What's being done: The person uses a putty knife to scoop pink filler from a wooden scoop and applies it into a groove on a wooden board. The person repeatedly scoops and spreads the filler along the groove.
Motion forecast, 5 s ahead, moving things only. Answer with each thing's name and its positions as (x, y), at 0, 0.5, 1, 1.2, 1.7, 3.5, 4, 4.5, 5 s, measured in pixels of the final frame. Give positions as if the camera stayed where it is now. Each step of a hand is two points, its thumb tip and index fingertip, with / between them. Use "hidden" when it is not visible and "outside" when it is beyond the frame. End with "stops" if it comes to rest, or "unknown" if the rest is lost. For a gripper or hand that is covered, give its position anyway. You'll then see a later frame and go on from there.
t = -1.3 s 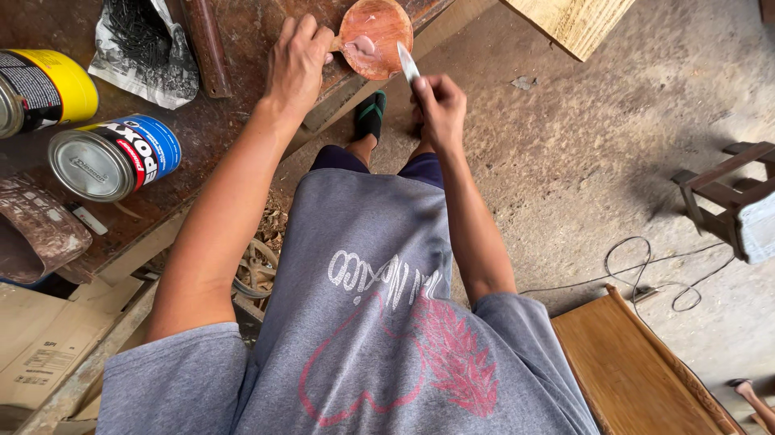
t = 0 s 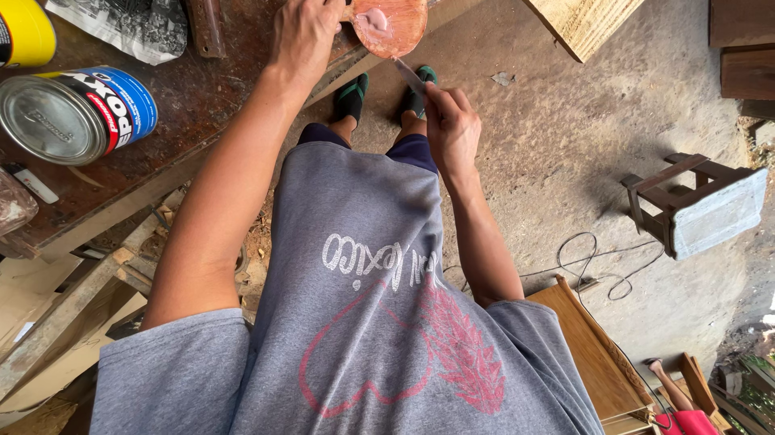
round wooden scoop with handle: (387, 21) (391, 12) (398, 11) (404, 8) (407, 9) (402, 4) (402, 4) outside outside
metal putty knife: (414, 81) (416, 44) (421, 53) (433, 75) (438, 97) (446, 58) (441, 52) (461, 23) outside
left hand: outside (332, 3)/(330, 5) outside/(333, 1) outside/(333, 1) (337, 1)/outside outside outside outside (349, 43)/(328, 3)
right hand: (433, 92)/(434, 82) (438, 69)/(429, 51) (427, 91)/(432, 73) (437, 98)/(441, 80) (439, 108)/(448, 87) (455, 89)/(460, 71) (449, 82)/(453, 62) (471, 52)/(471, 31) (426, 1)/outside

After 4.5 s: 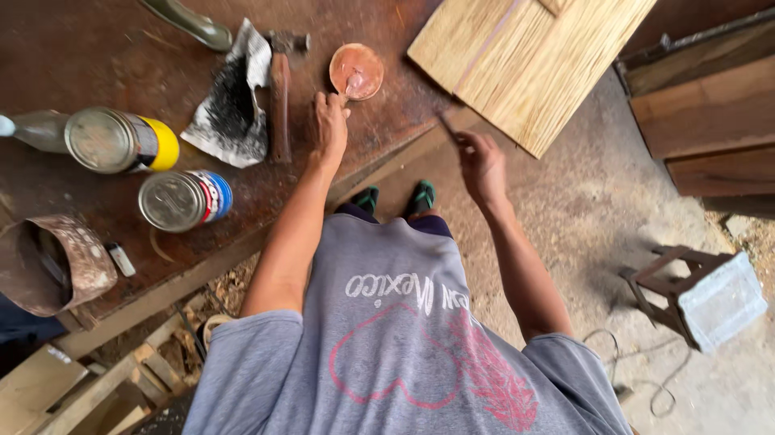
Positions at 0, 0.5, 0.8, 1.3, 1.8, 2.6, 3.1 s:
round wooden scoop with handle: (356, 73) (453, 81) (453, 81) (453, 81) (453, 81) (453, 81) hidden
metal putty knife: (451, 130) (407, 114) (390, 138) (390, 138) hidden hidden hidden
light wooden board with two cleats: (533, 51) (533, 51) (533, 51) (554, 48) (533, 33) (589, 73) (492, 87)
left hand: (345, 108)/(344, 100) (372, 155)/(356, 133) (427, 101)/(419, 75) outside outside (729, 94)/(723, 74) (591, 111)/(586, 87)
right hand: (465, 148)/(461, 134) (424, 121)/(430, 104) (610, 138)/(624, 128) (605, 156)/(592, 146) (591, 143)/(577, 132) (598, 173)/(589, 164) (523, 270)/(510, 273)

